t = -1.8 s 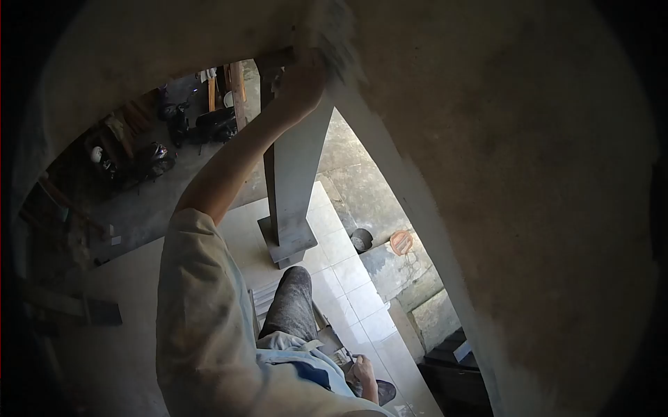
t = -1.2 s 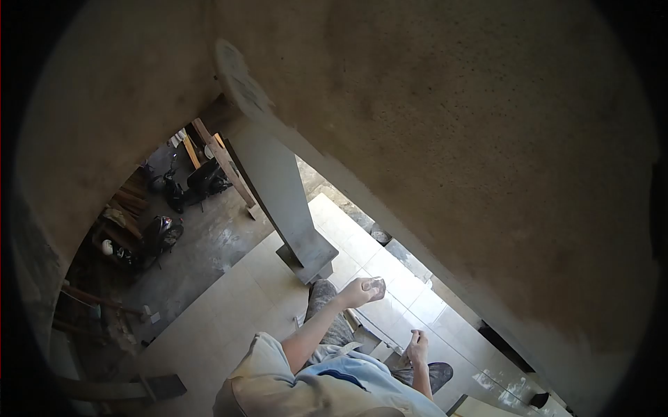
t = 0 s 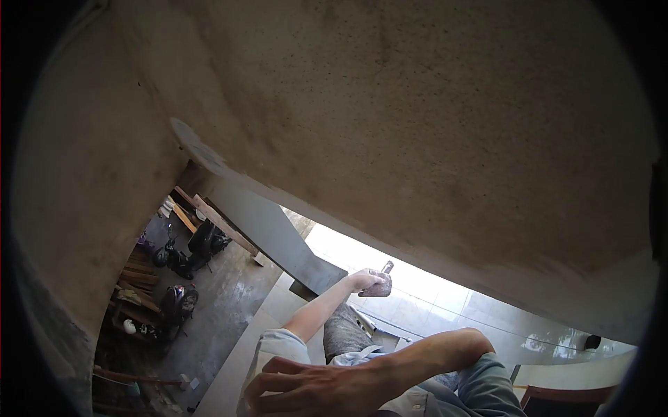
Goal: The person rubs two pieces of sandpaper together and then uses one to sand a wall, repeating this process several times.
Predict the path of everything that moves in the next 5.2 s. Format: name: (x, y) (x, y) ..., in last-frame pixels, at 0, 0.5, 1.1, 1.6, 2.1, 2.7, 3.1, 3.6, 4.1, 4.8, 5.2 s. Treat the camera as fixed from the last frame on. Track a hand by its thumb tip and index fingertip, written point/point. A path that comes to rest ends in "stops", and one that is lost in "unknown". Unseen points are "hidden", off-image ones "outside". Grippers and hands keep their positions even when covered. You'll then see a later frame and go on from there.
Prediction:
wide curled sandpaper piece: (378, 287) (374, 282) (400, 290) (396, 311) (400, 304) (399, 304) (394, 305) (399, 300) (392, 303) (393, 306) (399, 299)
narrow folded sandpaper piece: (388, 268) (383, 264) (410, 272) (422, 296) (412, 297) (411, 297) (408, 302) (409, 298) (404, 306) (398, 301) (397, 304)
left hand: (383, 282)/(386, 280) (379, 279)/(381, 276) (403, 291)/(409, 285) (399, 310)/(407, 304) (403, 290)/(416, 291) (393, 281)/(423, 292) (385, 278)/(418, 290) (393, 279)/(420, 294) (388, 286)/(411, 296) (389, 286)/(411, 294) (391, 282)/(412, 290)
right hand: outside outside outside (423, 297)/(418, 296) (408, 307)/(413, 297) (404, 311)/(407, 296) (394, 311)/(402, 295) (399, 311)/(409, 296) (391, 317)/(396, 300) (398, 307)/(399, 295) (396, 312)/(401, 295)

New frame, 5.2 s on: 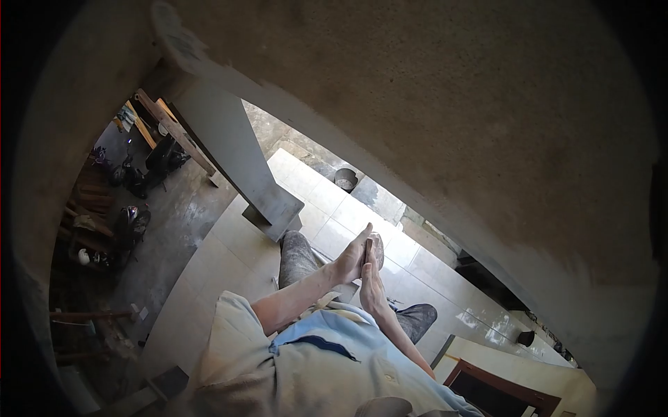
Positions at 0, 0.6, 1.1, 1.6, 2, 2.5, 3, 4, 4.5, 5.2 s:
wide curled sandpaper piece: (374, 248) (369, 262) (372, 262) (380, 263) (258, 187) (201, 84) (194, 72) (195, 70) (218, 85) (224, 88)
narrow folded sandpaper piece: (372, 253) (377, 255) (389, 247) (392, 246) (393, 272) (379, 287) stops
left hand: (369, 227)/(388, 241) (373, 236)/(385, 248) (375, 249)/(382, 250) (380, 253)/(387, 254) (262, 190)/(258, 192) (212, 96)/(194, 78) (211, 90)/(202, 83) (212, 96)/(200, 81) (217, 102)/(201, 82) (228, 112)/(210, 87)
right hand: (372, 262)/(376, 244) (369, 262)/(371, 246) (395, 248)/(389, 241) (405, 253)/(394, 246) (401, 270)/(396, 267) (384, 284)/(379, 283) (372, 294)/(377, 291) stops

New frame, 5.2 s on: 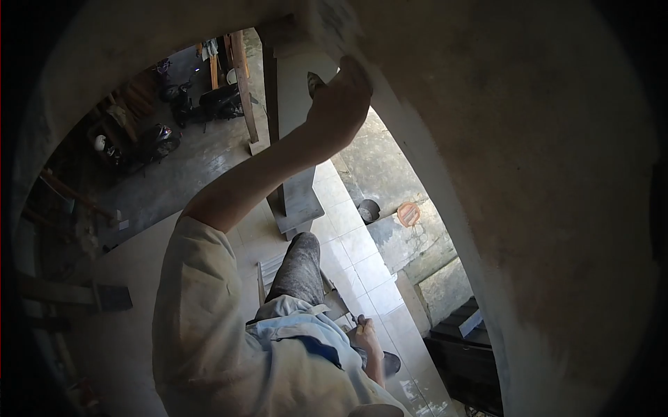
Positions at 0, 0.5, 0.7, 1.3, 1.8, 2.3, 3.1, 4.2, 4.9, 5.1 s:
wide curled sandpaper piece: (354, 73) (350, 68) (349, 69) (325, 49) (339, 62) (338, 50) (335, 45) (342, 59) stops
left hand: (343, 94)/(343, 63) (342, 96)/(340, 66) (340, 94)/(339, 64) (327, 74)/(325, 52) (333, 80)/(330, 54) (335, 76)/(331, 51) (332, 72)/(328, 44) stops

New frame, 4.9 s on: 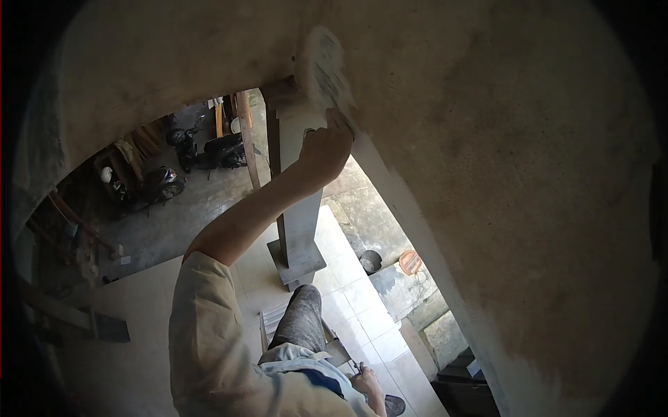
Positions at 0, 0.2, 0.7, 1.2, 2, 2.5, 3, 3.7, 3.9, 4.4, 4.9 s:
wide curled sandpaper piece: (338, 121) (338, 123) (333, 119) (331, 113) (339, 121) (332, 112) (345, 136) (329, 112) (315, 98) (330, 110) (320, 102)
left hand: (332, 139)/(328, 110) (330, 140)/(324, 109) (328, 144)/(325, 112) (326, 134)/(323, 99) (332, 145)/(331, 110) (334, 142)/(326, 108) (336, 154)/(334, 117) (321, 132)/(317, 98) (318, 126)/(311, 94) (320, 130)/(316, 99) (319, 130)/(313, 103)

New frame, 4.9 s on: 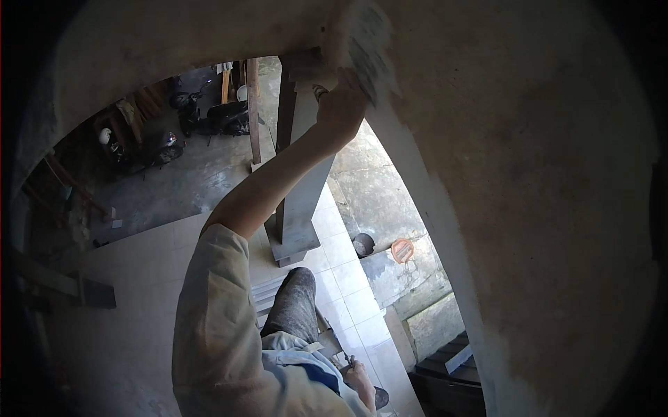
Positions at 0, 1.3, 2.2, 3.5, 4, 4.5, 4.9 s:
wide curled sandpaper piece: (352, 81) (372, 275) (396, 328) (399, 338) (385, 310) (378, 134) (381, 131)
narrow folded sandpaper piece: (352, 361) (373, 357) (409, 349) (420, 355) (399, 349) (378, 365) (366, 361)
left hand: (346, 112)/(345, 81) (376, 276)/(379, 269) (390, 336)/(393, 325) (398, 342)/(402, 335) (387, 317)/(388, 314) (371, 156)/(371, 115) (370, 151)/(373, 109)
right hand: (350, 369)/(352, 365) (367, 363)/(375, 356) (406, 344)/(402, 344) (407, 344)/(407, 353) (389, 343)/(388, 339) (366, 365)/(366, 364) (356, 363)/(357, 361)

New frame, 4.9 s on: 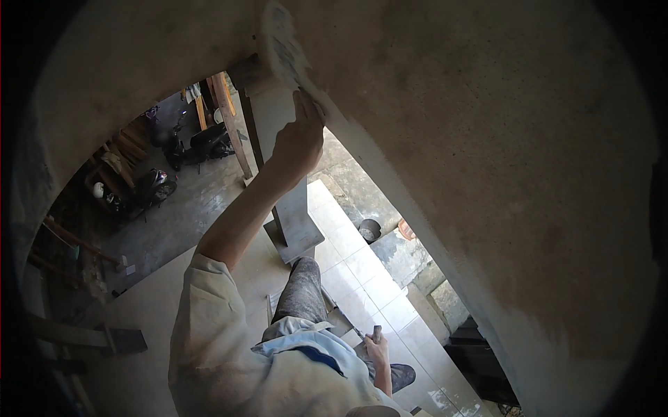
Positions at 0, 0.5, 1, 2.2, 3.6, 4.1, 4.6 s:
wide curled sandpaper piece: (309, 104) (295, 90) (323, 120) (307, 110) (307, 97) (303, 95) (313, 106)
left hand: (306, 124)/(296, 89) (300, 113)/(289, 83) (315, 140)/(307, 105) (317, 129)/(305, 100) (311, 126)/(294, 89) (306, 122)/(290, 89) (308, 129)/(298, 96)

